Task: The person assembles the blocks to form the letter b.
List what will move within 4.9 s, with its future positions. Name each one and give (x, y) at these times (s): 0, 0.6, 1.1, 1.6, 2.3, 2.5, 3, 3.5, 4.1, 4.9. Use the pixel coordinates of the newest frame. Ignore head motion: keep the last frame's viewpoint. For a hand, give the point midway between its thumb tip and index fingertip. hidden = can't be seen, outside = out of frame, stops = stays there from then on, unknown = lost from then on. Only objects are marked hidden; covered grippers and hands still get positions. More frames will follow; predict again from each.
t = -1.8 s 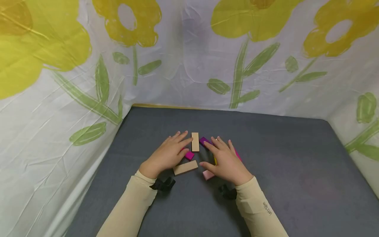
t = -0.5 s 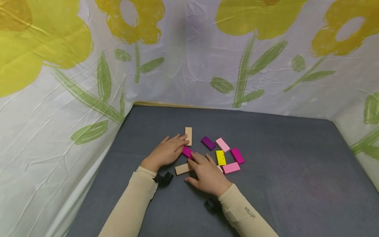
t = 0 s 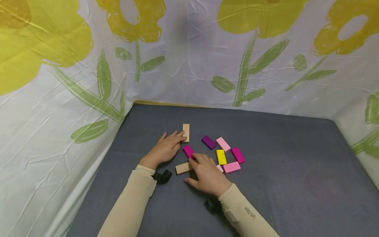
right hand: (183, 169) (178, 171) (177, 170) (177, 169) (185, 168) (187, 169) (186, 172) (181, 177) (178, 174) (179, 172)

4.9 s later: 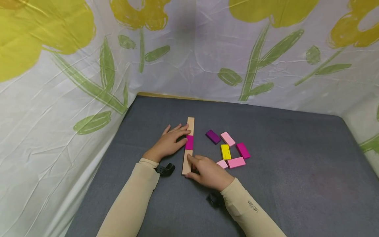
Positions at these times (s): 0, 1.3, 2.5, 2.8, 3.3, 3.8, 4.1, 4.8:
purple block: (213, 137) (211, 136) (207, 147) (205, 152) (203, 161) (202, 174) (201, 182) (190, 190)
right hand: (182, 166) (203, 145) (200, 155) (198, 161) (197, 167) (197, 180) (196, 188) (186, 197)

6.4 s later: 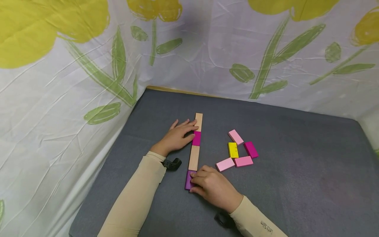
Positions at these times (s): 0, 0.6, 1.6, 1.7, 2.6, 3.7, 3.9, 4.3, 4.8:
light pink block: (225, 165) (225, 165) (225, 165) (225, 165) (219, 161) (208, 145) (207, 144) stops
right hand: (186, 186) (186, 187) (196, 174) (201, 171) (214, 163) (203, 147) (202, 145) stops

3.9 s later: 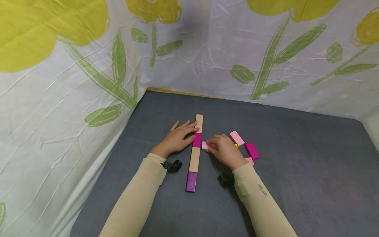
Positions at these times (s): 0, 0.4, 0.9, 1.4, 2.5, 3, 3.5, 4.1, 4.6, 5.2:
yellow block: (236, 145) (236, 145) (236, 145) (236, 145) (236, 145) (236, 145) (232, 152) (227, 151) (224, 152) (224, 151)

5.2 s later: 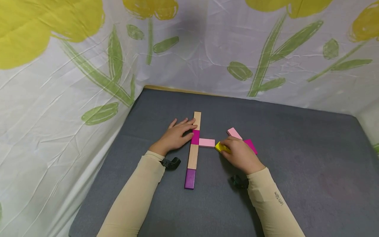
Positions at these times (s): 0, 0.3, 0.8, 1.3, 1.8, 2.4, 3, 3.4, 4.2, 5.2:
pink block: (239, 160) (239, 160) (239, 160) (239, 160) (239, 160) (240, 161) (239, 164) (237, 168) (233, 166) (233, 166)
right hand: (217, 149) (216, 149) (217, 149) (217, 148) (226, 149) (233, 159) (234, 163) (231, 169) (226, 165) (226, 162)

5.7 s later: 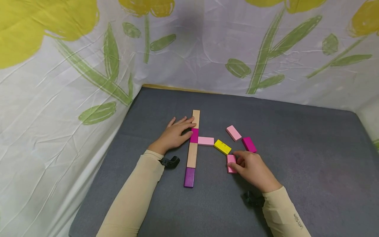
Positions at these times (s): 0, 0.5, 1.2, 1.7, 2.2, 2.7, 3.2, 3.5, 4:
magenta block: (249, 145) (249, 145) (249, 145) (249, 145) (249, 145) (248, 148) (250, 160) (249, 165) (250, 175)
right hand: (226, 160) (227, 161) (227, 160) (230, 156) (243, 148) (245, 149) (247, 163) (248, 170) (249, 180)

